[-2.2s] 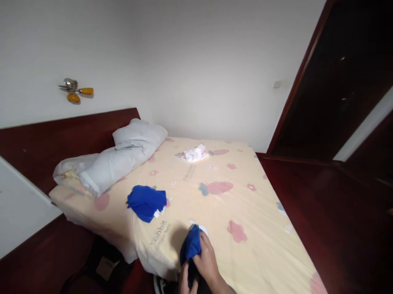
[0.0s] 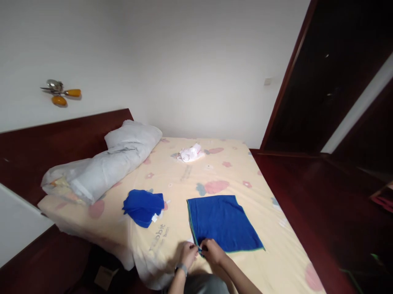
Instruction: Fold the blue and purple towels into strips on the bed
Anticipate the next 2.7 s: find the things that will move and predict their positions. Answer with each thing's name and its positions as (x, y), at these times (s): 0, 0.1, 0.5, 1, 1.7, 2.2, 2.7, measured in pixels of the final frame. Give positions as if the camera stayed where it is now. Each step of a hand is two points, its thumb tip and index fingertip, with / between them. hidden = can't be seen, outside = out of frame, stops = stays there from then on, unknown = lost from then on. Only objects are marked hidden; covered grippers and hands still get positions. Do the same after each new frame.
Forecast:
blue towel with green trim: (222, 222) (222, 223) (210, 223) (264, 289) (225, 225) (238, 210) (254, 264)
right hand: (203, 253)/(199, 251) (203, 247)/(201, 249) (271, 188)/(267, 187) outside (283, 198)/(282, 198) unknown

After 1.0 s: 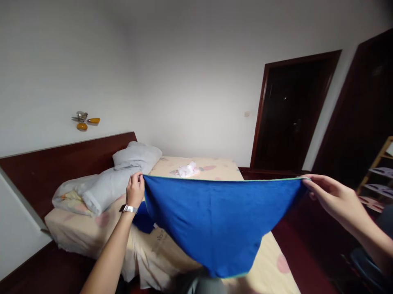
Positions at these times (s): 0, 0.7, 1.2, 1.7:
blue towel with green trim: (220, 219) (214, 222) (223, 206) (223, 224)
left hand: (141, 177)/(142, 173) (176, 189)/(177, 190) (165, 185)/(165, 183) (157, 179)/(157, 176)
right hand: (301, 180)/(300, 178) (256, 199)/(257, 200) unknown

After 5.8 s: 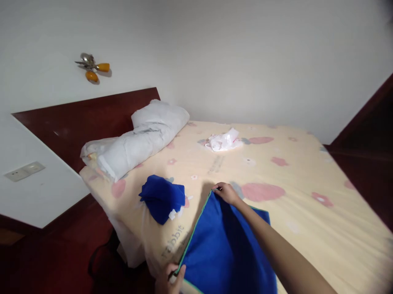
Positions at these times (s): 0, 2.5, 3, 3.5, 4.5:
blue towel with green trim: (226, 249) (283, 268) (280, 281) (281, 277) (285, 289)
left hand: (183, 263)/(180, 269) (222, 255)/(212, 254) (215, 283)/(215, 276) (216, 283)/(217, 277) (219, 280)/(214, 275)
right hand: (214, 189)/(214, 190) outside outside outside outside

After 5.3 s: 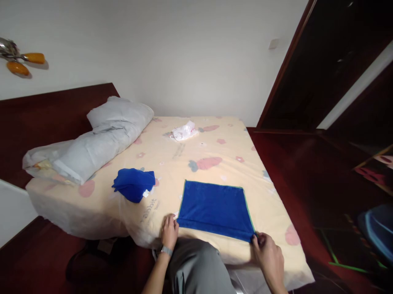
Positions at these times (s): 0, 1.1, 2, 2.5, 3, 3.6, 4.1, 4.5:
left hand: (175, 221)/(178, 217) (186, 231)/(192, 221) (176, 230)/(182, 228) (181, 217)/(180, 215) (178, 220)/(181, 217) (191, 235)/(201, 226) (182, 227)/(190, 221) (182, 217)/(184, 212)
right hand: (255, 236)/(259, 237) (249, 250)/(245, 233) (261, 254)/(254, 244) (257, 235)/(255, 232) (255, 236)/(256, 232) (226, 245)/(221, 229) (254, 242)/(247, 231) (254, 230)/(254, 223)

